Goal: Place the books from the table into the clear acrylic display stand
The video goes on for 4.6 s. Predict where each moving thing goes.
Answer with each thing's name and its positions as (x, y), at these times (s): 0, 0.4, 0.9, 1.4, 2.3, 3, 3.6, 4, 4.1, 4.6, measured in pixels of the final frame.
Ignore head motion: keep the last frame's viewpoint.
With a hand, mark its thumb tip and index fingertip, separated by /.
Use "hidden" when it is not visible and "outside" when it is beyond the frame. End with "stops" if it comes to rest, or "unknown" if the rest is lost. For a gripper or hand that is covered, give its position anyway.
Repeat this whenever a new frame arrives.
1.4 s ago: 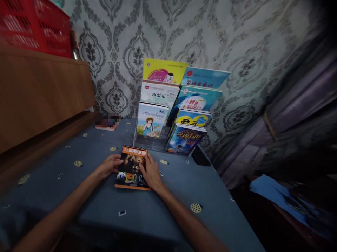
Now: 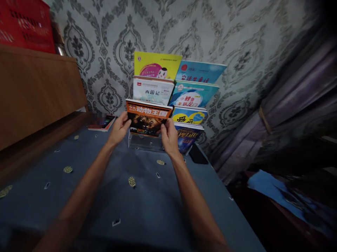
animal kingdom book with lion cover: (147, 120) (147, 123) (145, 129) (144, 131) (144, 133) (143, 137) stops
left hand: (133, 120)/(136, 114) (132, 125)/(135, 122) (131, 128)/(133, 128) (130, 131)/(132, 128) (132, 130)/(132, 127) (134, 132)/(136, 123) (117, 133)/(115, 129) (110, 130)/(106, 124) (110, 130)/(106, 125) (102, 131)/(104, 131)
right hand: (162, 124)/(159, 123) (160, 127)/(158, 126) (158, 131)/(156, 129) (157, 134)/(155, 130) (157, 135)/(158, 131) (157, 128)/(156, 126) (124, 161)/(124, 165) (126, 168)/(126, 171) stops

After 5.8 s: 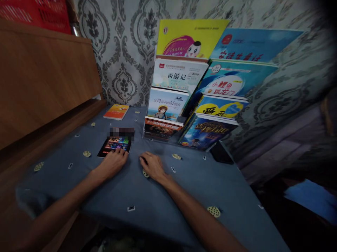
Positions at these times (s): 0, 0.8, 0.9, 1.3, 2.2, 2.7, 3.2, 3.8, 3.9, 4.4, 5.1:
red and black landmarks book: (116, 145) (128, 162) (130, 162) (147, 168) (150, 167) (151, 166) (151, 167) (150, 167) (150, 166) (150, 169) (154, 172)
left hand: (122, 157)/(124, 158) (120, 146)/(121, 140) (120, 147)/(120, 143) (134, 161)/(127, 158) (134, 152)/(137, 146) (135, 152)/(138, 146) (131, 150)/(136, 143) (129, 150)/(136, 142) (130, 150)/(136, 142) (135, 153)/(137, 145) (165, 197)/(170, 186)
right hand: (141, 158)/(139, 160) (145, 160)/(140, 158) (145, 162)/(141, 159) (156, 159)/(154, 157) (144, 160)/(139, 154) (139, 158)/(138, 150) (136, 162)/(132, 155) (135, 155)/(134, 148) (135, 154)/(135, 147) (159, 159)/(158, 152) (174, 166)/(170, 158)

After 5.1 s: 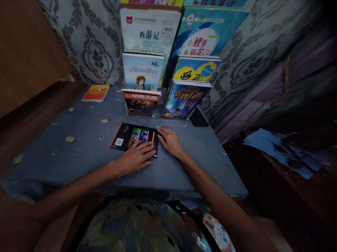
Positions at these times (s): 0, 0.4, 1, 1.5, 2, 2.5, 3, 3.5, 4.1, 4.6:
red and black landmarks book: (135, 139) (135, 140) (135, 138) (143, 125) (126, 135) (128, 144) (126, 144) (128, 144) (125, 143) (125, 142)
left hand: (151, 160)/(155, 152) (150, 159)/(153, 150) (147, 153)/(151, 148) (133, 122)/(136, 125) (115, 106)/(115, 114) (121, 123)/(122, 120) (121, 126)/(125, 125) (130, 131)/(137, 129) (144, 133)/(140, 132) (144, 131)/(140, 135)
right hand: (159, 135)/(155, 130) (158, 140)/(154, 134) (159, 157)/(153, 145) (153, 129)/(154, 123) (142, 128)/(145, 132) (137, 135)/(144, 137) (143, 131)/(147, 136) (152, 129)/(148, 124) (153, 129)/(148, 123) (154, 128)/(151, 118)

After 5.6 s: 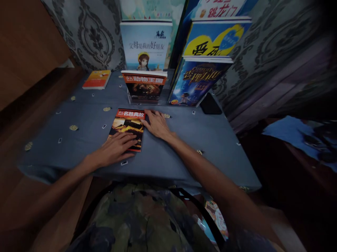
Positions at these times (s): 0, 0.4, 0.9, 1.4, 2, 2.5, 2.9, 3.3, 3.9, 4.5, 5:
left hand: (134, 153)/(138, 142) (136, 151)/(138, 143) (133, 148)/(138, 144) (134, 149)/(138, 144) (135, 150)/(137, 143) (119, 122)/(122, 117) (118, 119)/(122, 117) (119, 119)/(122, 111) (131, 117)/(137, 112) (136, 116)/(140, 111) (138, 116)/(142, 112)
right hand: (140, 119)/(143, 111) (139, 121)/(142, 113) (139, 124)/(141, 114) (137, 137)/(140, 118) (138, 148)/(138, 122) (124, 121)/(115, 110) (125, 118)/(117, 108) (133, 118)/(126, 108) (141, 119)/(134, 113) (146, 121)/(137, 116) (147, 126)/(137, 119)

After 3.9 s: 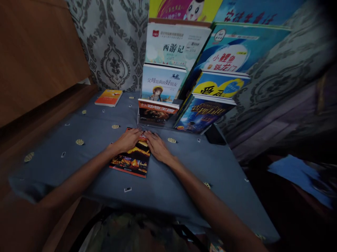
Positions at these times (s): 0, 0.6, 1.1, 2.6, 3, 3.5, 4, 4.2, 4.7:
red and black landmarks book: (132, 152) (133, 152) (133, 152) (134, 150) (136, 154) (137, 163) stops
left hand: (138, 137)/(144, 133) (143, 137)/(147, 133) (145, 138)/(150, 133) (142, 134)/(144, 131) (139, 136)/(136, 134) (146, 147)/(143, 147) (154, 157)/(158, 154) (155, 157)/(158, 154) (154, 156)/(155, 152)
right hand: (148, 141)/(141, 133) (153, 144)/(144, 137) (153, 149)/(144, 141) (155, 169)/(149, 165) (162, 168)/(156, 162) (167, 167)/(161, 158) (168, 176)/(158, 164) (162, 184)/(153, 172) (143, 196)/(141, 189)

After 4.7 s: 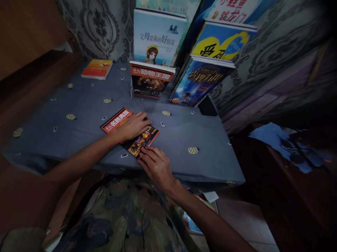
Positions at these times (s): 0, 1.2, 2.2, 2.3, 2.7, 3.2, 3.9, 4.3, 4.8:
red and black landmarks book: (130, 132) (130, 134) (136, 131) (136, 132) (138, 133) (138, 136) (155, 65) (154, 66) (151, 78)
left hand: (148, 126)/(150, 124) (128, 116)/(134, 114) (126, 107)/(134, 104) (119, 112)/(124, 104) (126, 128)/(121, 116) (127, 123)/(129, 118) (139, 53)/(142, 48) (136, 52)/(140, 49) (135, 72)/(135, 71)
right hand: (139, 159)/(137, 154) (131, 162)/(124, 156) unknown

